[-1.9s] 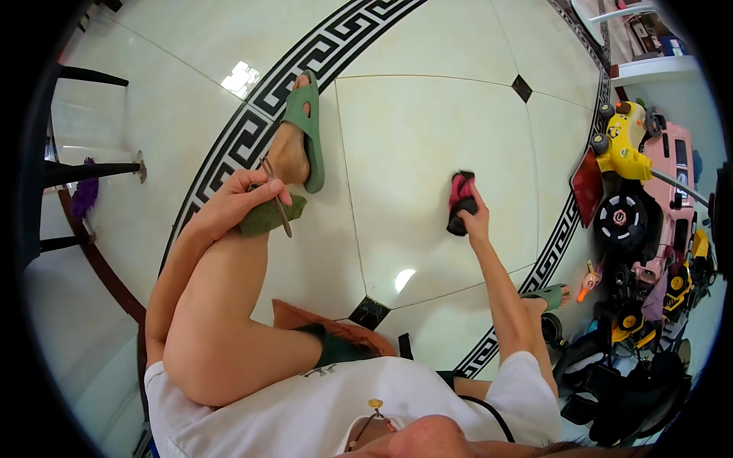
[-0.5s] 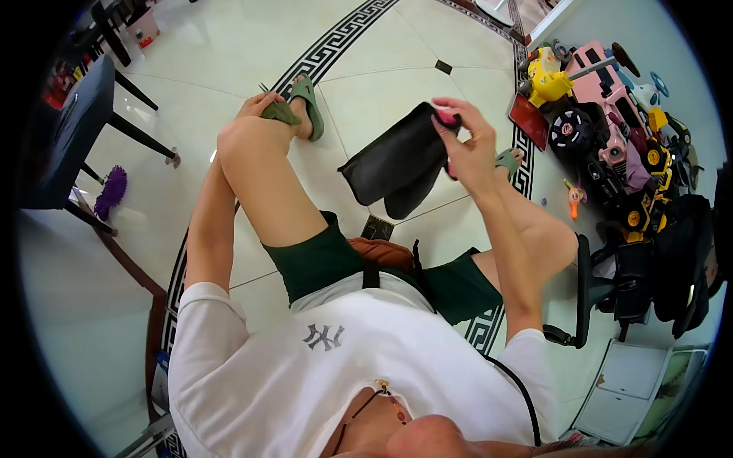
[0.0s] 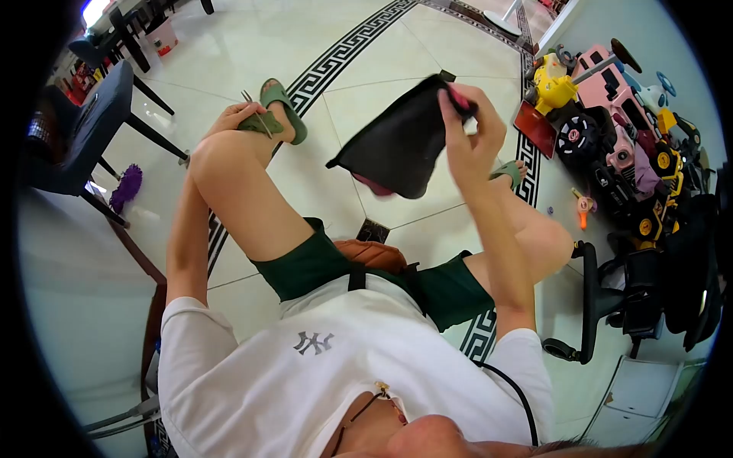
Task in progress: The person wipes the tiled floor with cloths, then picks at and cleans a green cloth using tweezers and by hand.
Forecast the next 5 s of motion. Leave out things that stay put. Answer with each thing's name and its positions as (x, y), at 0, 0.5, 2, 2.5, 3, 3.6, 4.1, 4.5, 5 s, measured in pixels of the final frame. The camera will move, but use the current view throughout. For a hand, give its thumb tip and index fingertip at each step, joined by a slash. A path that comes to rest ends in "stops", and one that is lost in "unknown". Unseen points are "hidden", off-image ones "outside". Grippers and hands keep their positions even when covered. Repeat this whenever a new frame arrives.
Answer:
black and pink cloth: (397, 143) (382, 126) (469, 130) (458, 149) (423, 110) (299, 113) (340, 171) (393, 94) (365, 96)
green leaf-like cloth: (260, 123) (267, 126) (292, 122) (282, 122) (271, 112) (258, 114) (256, 125) stops
metal two-pronged tweezers: (257, 113) (261, 101) hidden (283, 116) (268, 109) (257, 109) (256, 117) (253, 116) (248, 116)
left hand: (258, 103)/(264, 113) (270, 107)/(271, 118) (298, 109)/(296, 120) (284, 105)/(286, 116) (266, 103)/(271, 111) (254, 104)/(260, 110) (251, 109)/(258, 116) (248, 108)/(255, 114) (242, 110)/(250, 115)
right hand: (431, 107)/(434, 91) (422, 81)/(424, 77) (482, 169)/(474, 168) (450, 152)/(451, 135) (414, 94)/(422, 87) (299, 125)/(286, 119) (348, 175)/(339, 178) (400, 93)/(398, 87) (357, 103)/(362, 87)

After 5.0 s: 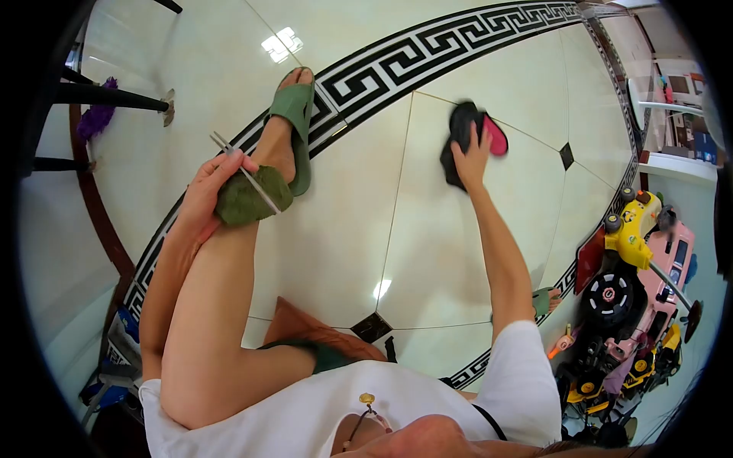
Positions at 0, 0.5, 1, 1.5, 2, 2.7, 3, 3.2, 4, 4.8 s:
black and pink cloth: (470, 141) (323, 213) (402, 175) (298, 189) (275, 194) (348, 283) (393, 141) (356, 190) (481, 201) (380, 301)
green leaf-like cloth: (252, 196) (236, 192) (219, 189) (218, 175) (223, 177) (229, 177) (232, 176) (234, 176) (241, 176) (246, 180)
metal two-pronged tweezers: (246, 174) (236, 170) (215, 166) (210, 154) (220, 154) (226, 154) (229, 152) (231, 150) (236, 151) (246, 154)
left hand: (236, 152)/(250, 171) (226, 145)/(240, 163) (206, 145)/(221, 159) (200, 135)/(215, 145) (214, 133)/(227, 146) (219, 135)/(233, 149) (223, 131)/(235, 145) (225, 131)/(238, 144) (227, 130)/(240, 143) (239, 132)/(253, 143)
right hand: (453, 143)/(473, 122) (349, 241)/(323, 233) (392, 187)/(406, 157) (286, 217)/(281, 187) (233, 197)/(218, 186) (385, 287)/(355, 281) (387, 147)/(378, 120) (355, 208)/(340, 198) (470, 193)/(497, 182) (382, 307)/(367, 299)

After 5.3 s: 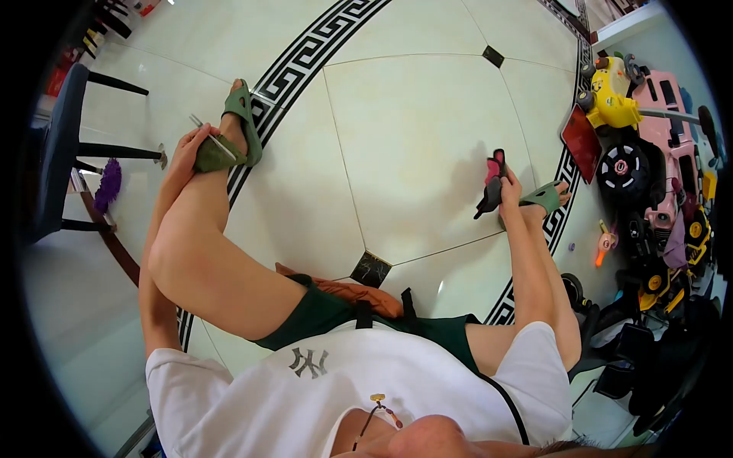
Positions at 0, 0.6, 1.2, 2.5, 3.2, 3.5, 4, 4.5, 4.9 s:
black and pink cloth: (493, 185) (422, 124) (353, 243) (412, 140) (405, 169) (405, 179) (407, 166) (409, 187) (387, 167)
green leaf-like cloth: (216, 155) (233, 141) (219, 155) (290, 122) (307, 124) stops
metal two-pronged tweezers: (214, 137) (232, 125) (221, 138) (298, 113) (315, 118) (320, 117) (330, 125) (329, 123) (323, 117)
left hand: (208, 125)/(216, 134) (227, 111)/(234, 121) (218, 126)/(226, 135) (301, 102)/(303, 117) (320, 109)/(322, 123) (329, 110)/(327, 124) (339, 117)/(337, 131) (337, 115)/(337, 129) (331, 109)/(331, 125)
right hand: (500, 178)/(501, 163) (422, 122)/(412, 111) (362, 243)/(342, 233) (414, 147)/(406, 132) (404, 178)/(398, 164) (408, 188)/(400, 170) (407, 170)/(402, 153) (412, 191)/(407, 172) (395, 168)/(380, 159)

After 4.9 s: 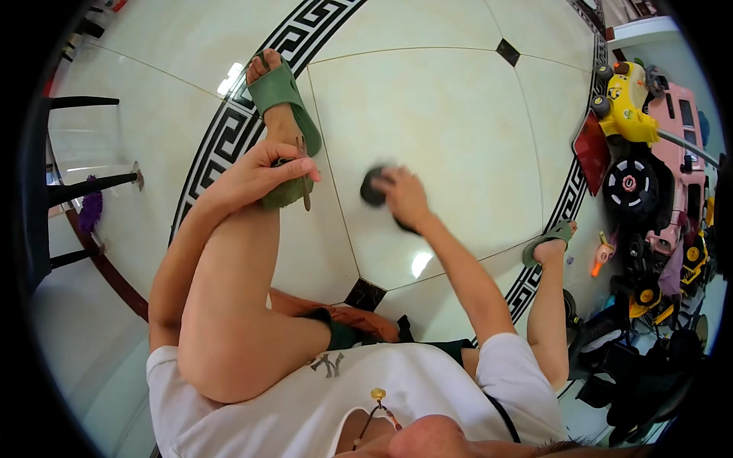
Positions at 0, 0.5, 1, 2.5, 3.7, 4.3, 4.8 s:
black and pink cloth: (384, 192) (473, 245) (365, 272) (443, 70) (520, 179) (324, 81) (282, 203)
green leaf-like cloth: (286, 188) (287, 195) (288, 194) (286, 149) (273, 147) (253, 128) (248, 134)
metal two-pronged tweezers: (304, 175) (304, 182) (302, 180) (284, 140) (289, 141) (241, 114) (243, 112)
left hand: (313, 165)/(315, 182) (315, 171)/(315, 188) (311, 167)/(313, 185) (283, 128)/(284, 145) (292, 121)/(294, 142) (236, 101)/(246, 115) (238, 99)/(248, 110)
right hand: (393, 193)/(376, 183) (480, 240)/(479, 223) (371, 281)/(358, 263) (441, 69)/(464, 49) (517, 167)/(538, 164) (313, 89)/(299, 71) (279, 214)/(265, 210)

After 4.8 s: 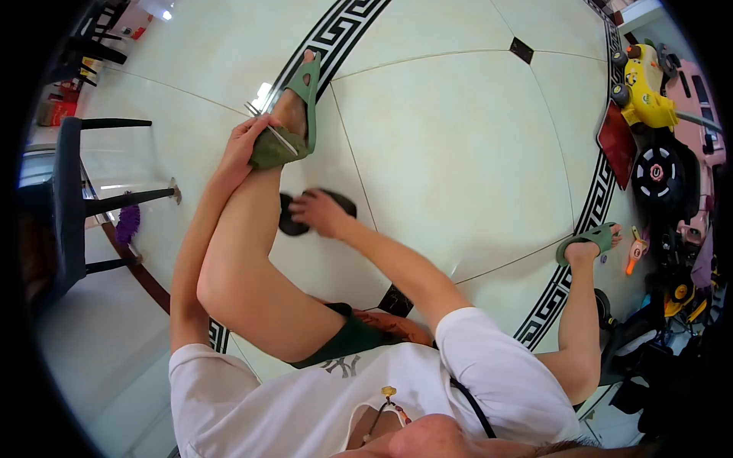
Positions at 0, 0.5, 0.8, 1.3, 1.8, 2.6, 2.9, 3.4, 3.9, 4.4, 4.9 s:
black and pink cloth: (315, 212) (468, 236) (532, 251) (370, 261) (432, 282) (412, 308) (541, 225) (479, 202) (412, 302) (434, 325) (434, 325)
green leaf-like cloth: (277, 148) (270, 151) (265, 160) (363, 289) (381, 363) (510, 148) (438, 135) (444, 185) (401, 352) (407, 334) (449, 321)
metal two-pronged tweezers: (271, 128) (261, 134) (257, 139) (364, 269) (395, 349) (541, 137) (461, 112) (465, 167) (432, 338) (431, 324) (465, 318)
left hand: (265, 117)/(276, 126) (254, 121)/(264, 129) (257, 126)/(266, 134) (364, 257)/(369, 261) (402, 346)/(405, 344) (564, 124)/(542, 142) (474, 94)/(463, 116) (481, 142)/(470, 164) (447, 333)/(443, 335) (438, 324)/(438, 324) (461, 319)/(461, 312)
right hand: (312, 222)/(299, 220) (484, 242)/(470, 223) (537, 253)/(550, 236) (384, 275)/(365, 266) (448, 291)/(442, 267) (424, 307)/(410, 287) (554, 236)/(550, 230) (479, 215)/(482, 194) (420, 310)/(408, 304) (446, 332)/(451, 317) (463, 328)/(458, 318)

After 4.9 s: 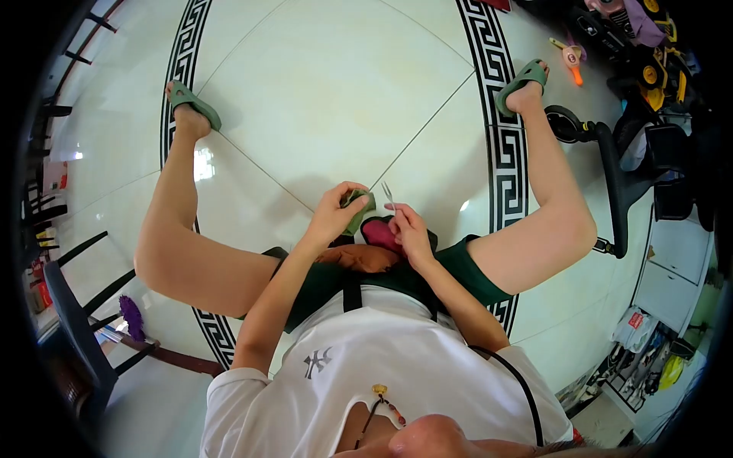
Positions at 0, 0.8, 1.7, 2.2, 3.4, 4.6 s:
green leaf-like cloth: (359, 208) (377, 180) (372, 182) (379, 175) (371, 183) (393, 160)
left hand: (367, 198)/(367, 193) (376, 179)/(378, 172) (385, 174)/(381, 181) (384, 174)/(382, 180) (385, 172)/(387, 179) (402, 195)/(408, 149)
right hand: (396, 213)/(386, 207) (401, 200)/(396, 201) (383, 175)/(374, 176) (382, 172)/(374, 175) (381, 178)/(377, 180) (395, 152)/(388, 152)

